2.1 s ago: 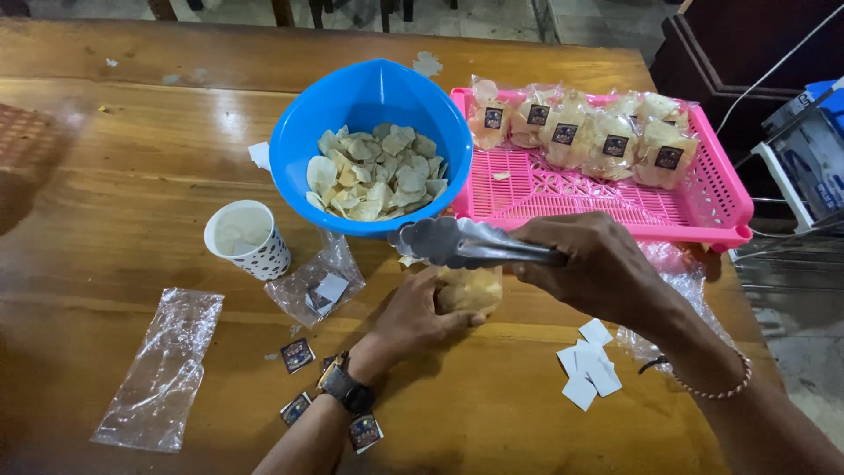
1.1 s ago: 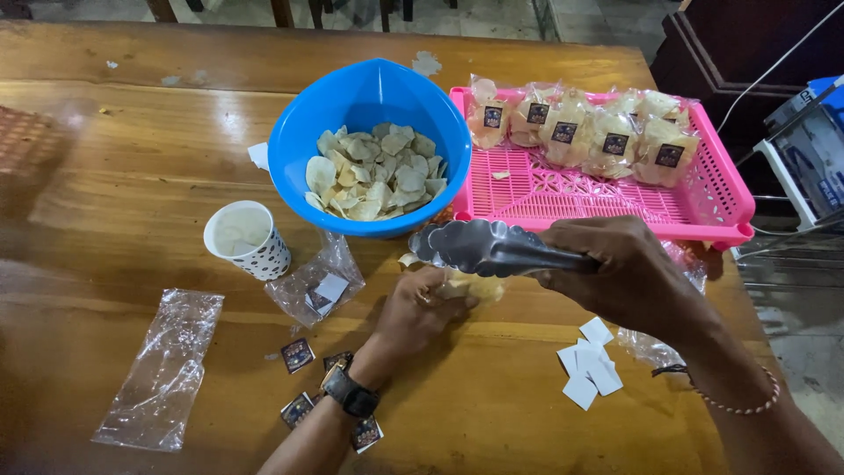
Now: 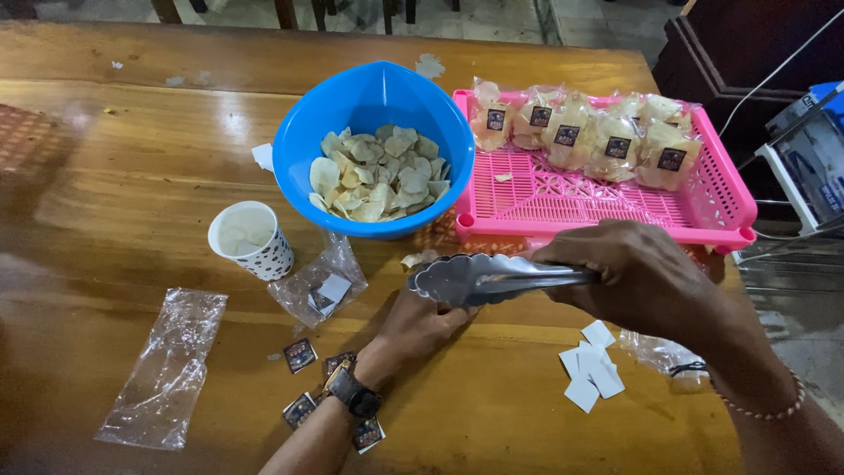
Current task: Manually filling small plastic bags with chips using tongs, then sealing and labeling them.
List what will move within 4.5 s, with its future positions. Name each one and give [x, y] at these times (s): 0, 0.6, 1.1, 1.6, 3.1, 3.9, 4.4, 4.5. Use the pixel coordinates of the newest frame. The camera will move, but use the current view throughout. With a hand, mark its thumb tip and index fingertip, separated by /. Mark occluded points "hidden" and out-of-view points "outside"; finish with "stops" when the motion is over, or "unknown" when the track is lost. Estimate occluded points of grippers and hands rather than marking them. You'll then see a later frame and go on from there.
metal tongs: [508, 278] [520, 291] [542, 208] [513, 225] [452, 122] [441, 131] [460, 132] [467, 130]
left hand: [478, 304]/[485, 265] [478, 314]/[486, 287] [477, 309]/[474, 302] [478, 309]/[487, 283] [470, 313]/[476, 286] [472, 315]/[479, 278] [461, 306]/[461, 305] [466, 307]/[474, 292]
right hand: [546, 287]/[531, 264] [563, 287]/[556, 291] [564, 247]/[571, 232] [550, 244]/[565, 251] [415, 129]/[473, 132] [414, 144]/[461, 117] [446, 151]/[495, 148] [463, 157]/[515, 153]

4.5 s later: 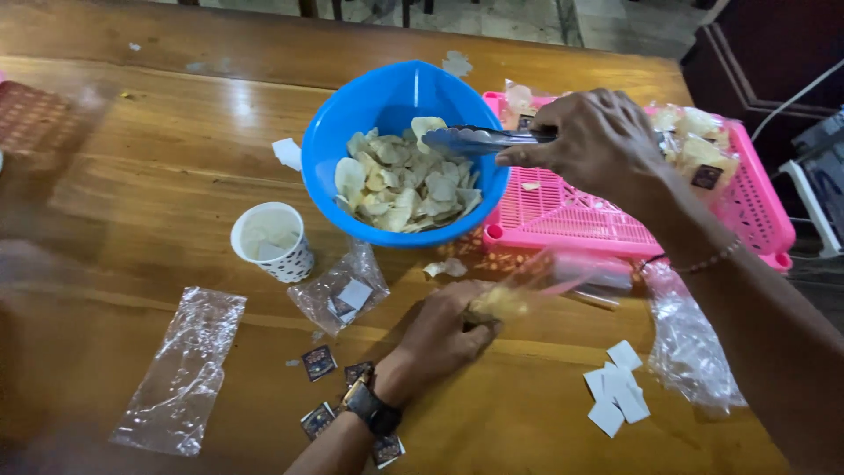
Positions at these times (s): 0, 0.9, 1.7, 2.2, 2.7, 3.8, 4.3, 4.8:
metal tongs: [508, 139] [694, 253] [697, 260] [710, 273] [669, 284] [567, 286] [602, 236] [587, 228]
small clear bag of chips: [514, 293] [518, 290] [512, 291] [515, 292] [517, 303] [503, 308] [527, 298] [524, 299]
pale chip: [429, 129] [560, 247] [555, 252] [564, 263] hidden hidden hidden hidden
left hand: [498, 323]/[506, 308] [504, 326]/[503, 315] [505, 325]/[495, 317] [504, 327]/[499, 318] [506, 330]/[518, 304] [504, 332]/[505, 306] [514, 332]/[518, 292] [512, 333]/[517, 295]
right hand: [502, 167]/[557, 165] [720, 293]/[732, 228] [747, 285]/[758, 216] [734, 316]/[750, 246] [697, 321]/[708, 266] [589, 310]/[577, 285] [593, 281]/[597, 279] [576, 278]/[600, 305]

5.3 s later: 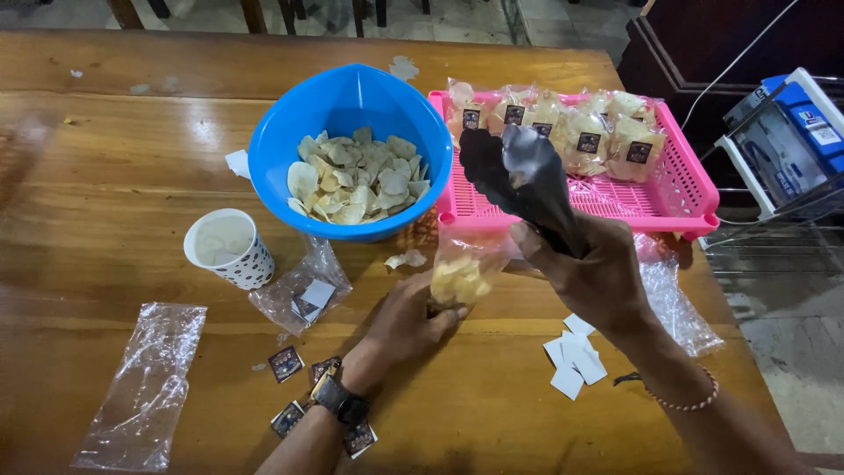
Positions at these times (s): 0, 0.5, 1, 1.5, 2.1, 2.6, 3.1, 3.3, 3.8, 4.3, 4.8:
metal tongs: [538, 191] [553, 194] [554, 187] [528, 153] [424, 130] [394, 139] [404, 135] [413, 131] [417, 132] [466, 142] [587, 194]
large pale chip: hidden hidden hidden hidden hidden hidden hidden hidden [343, 137] [384, 136] [493, 179]
left hand: [469, 313]/[469, 291] [465, 310]/[472, 295] [470, 301]/[468, 286] [458, 306]/[463, 293] [450, 302]/[449, 288] [450, 302]/[449, 278] [452, 304]/[448, 282] [450, 303]/[450, 282] [448, 304]/[449, 286] [449, 299]/[453, 277] [457, 299]/[458, 291]
right hand: [528, 232]/[540, 260] [532, 228]/[550, 257] [537, 224]/[551, 253] [546, 191]/[545, 222] [432, 157]/[425, 104] [412, 157]/[392, 116] [402, 145]/[415, 116] [405, 146]/[418, 117] [407, 148]/[425, 131] [478, 165]/[494, 162] [605, 222]/[602, 186]

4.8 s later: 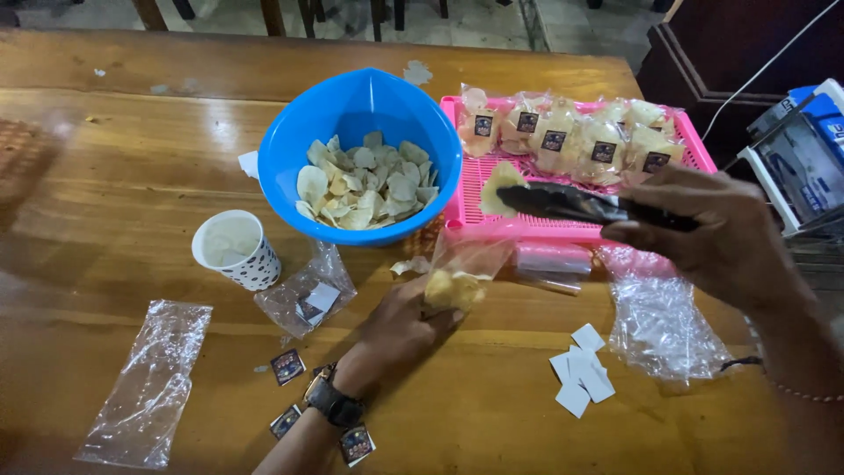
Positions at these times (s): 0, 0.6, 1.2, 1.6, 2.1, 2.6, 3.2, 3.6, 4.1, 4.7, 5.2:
metal tongs: [600, 208] [583, 240] [456, 152] [442, 150] [428, 162] [409, 157] [496, 154] [662, 227] [616, 249] [562, 265] [600, 198]
small clear bag of chips: [462, 277] [461, 278] [464, 277] [470, 279] [469, 280] [470, 279] [470, 279] [474, 282] [473, 286] [480, 292] [442, 265]
large pale chip: [502, 190] [487, 230] hidden hidden hidden hidden hidden hidden hidden hidden hidden
pale chip: hidden hidden hidden hidden hidden hidden [405, 155] [530, 227] [501, 260] hidden hidden
left hand: [461, 311]/[462, 303] [460, 312]/[475, 288] [455, 313]/[448, 319] [453, 312]/[454, 309] [455, 312]/[456, 304] [452, 316]/[453, 305] [449, 312]/[446, 314] [453, 313]/[449, 316] [451, 318]/[451, 312] [467, 327]/[469, 299] [458, 306]/[462, 273]
right hand: [618, 238]/[616, 200] [600, 271]/[603, 223] [454, 172]/[463, 135] [437, 168]/[453, 133] [416, 169]/[426, 135] [401, 165]/[412, 137] [519, 177]/[523, 137] [713, 253]/[684, 208] [648, 271]/[642, 231] [579, 280]/[568, 240] [616, 231]/[623, 187]

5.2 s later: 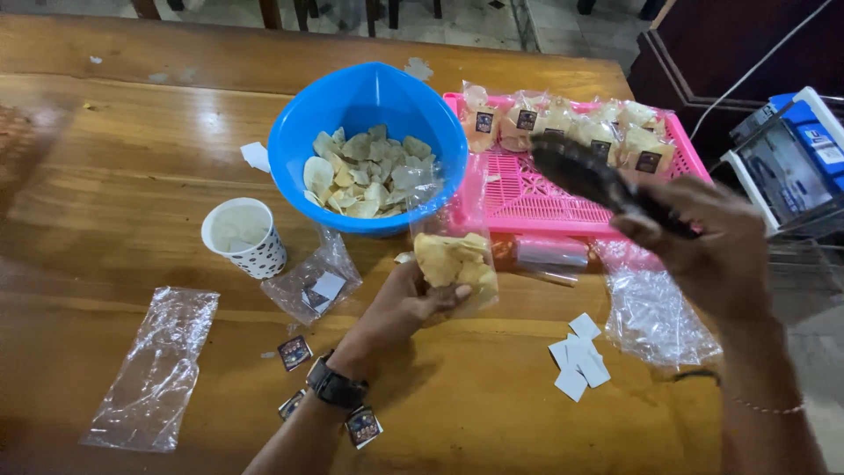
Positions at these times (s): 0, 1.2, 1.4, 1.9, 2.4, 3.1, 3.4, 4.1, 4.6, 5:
metal tongs: [609, 189] [406, 156] [413, 154] [426, 158] stops
small clear bag of chips: [452, 253] [473, 250] [478, 256] [521, 284] [553, 304] [554, 313] [560, 323] [540, 325] [546, 332] [516, 340]
left hand: [469, 292]/[471, 262] [479, 305]/[483, 285] [482, 315]/[483, 289] [493, 330]/[501, 305] [504, 333]/[506, 315] [509, 336]/[511, 277] [509, 306]/[511, 306] [482, 331]/[500, 294] [484, 318]/[494, 267] [458, 269]/[455, 234]
right hand: [622, 221]/[628, 180] [379, 169]/[409, 136] [442, 143]/[435, 125] [576, 262]/[562, 231] [570, 274]/[576, 261] [531, 297]/[524, 300] [531, 285]/[519, 317] [515, 287]/[505, 312] [510, 337]/[495, 326] [502, 328]/[501, 330]

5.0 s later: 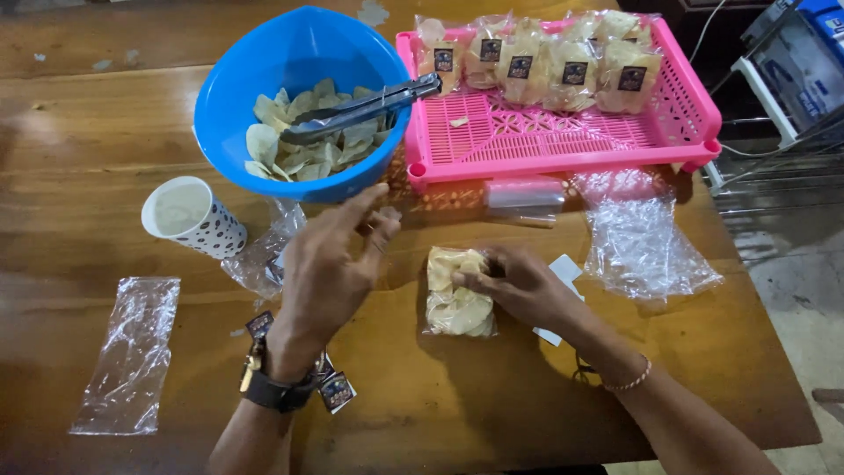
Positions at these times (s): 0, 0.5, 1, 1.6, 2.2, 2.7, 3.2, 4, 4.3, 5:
dark square label sticker: hidden hidden hidden [304, 356] [390, 325] [420, 315] [421, 325] [462, 278] stops
white sticker backing paper: hidden hidden hidden hidden hidden hidden [416, 325] [452, 367] [452, 369] [449, 355]
left hand: [401, 225]/[394, 187] [321, 272]/[317, 255] [318, 371]/[319, 333] [305, 356]/[308, 347] [386, 318]/[382, 312] [413, 317]/[414, 306] [407, 312]/[415, 314] [449, 361]/[454, 348] [448, 362]/[455, 351] [442, 356]/[445, 329]
right hand: [468, 281]/[470, 284] [474, 254]/[484, 216] [469, 264]/[476, 232] [466, 266]/[474, 236] [432, 305]/[422, 288] [433, 308]/[422, 295] [429, 335]/[429, 333] [464, 275]/[468, 274] [458, 284]/[467, 282] [449, 343]/[446, 295]

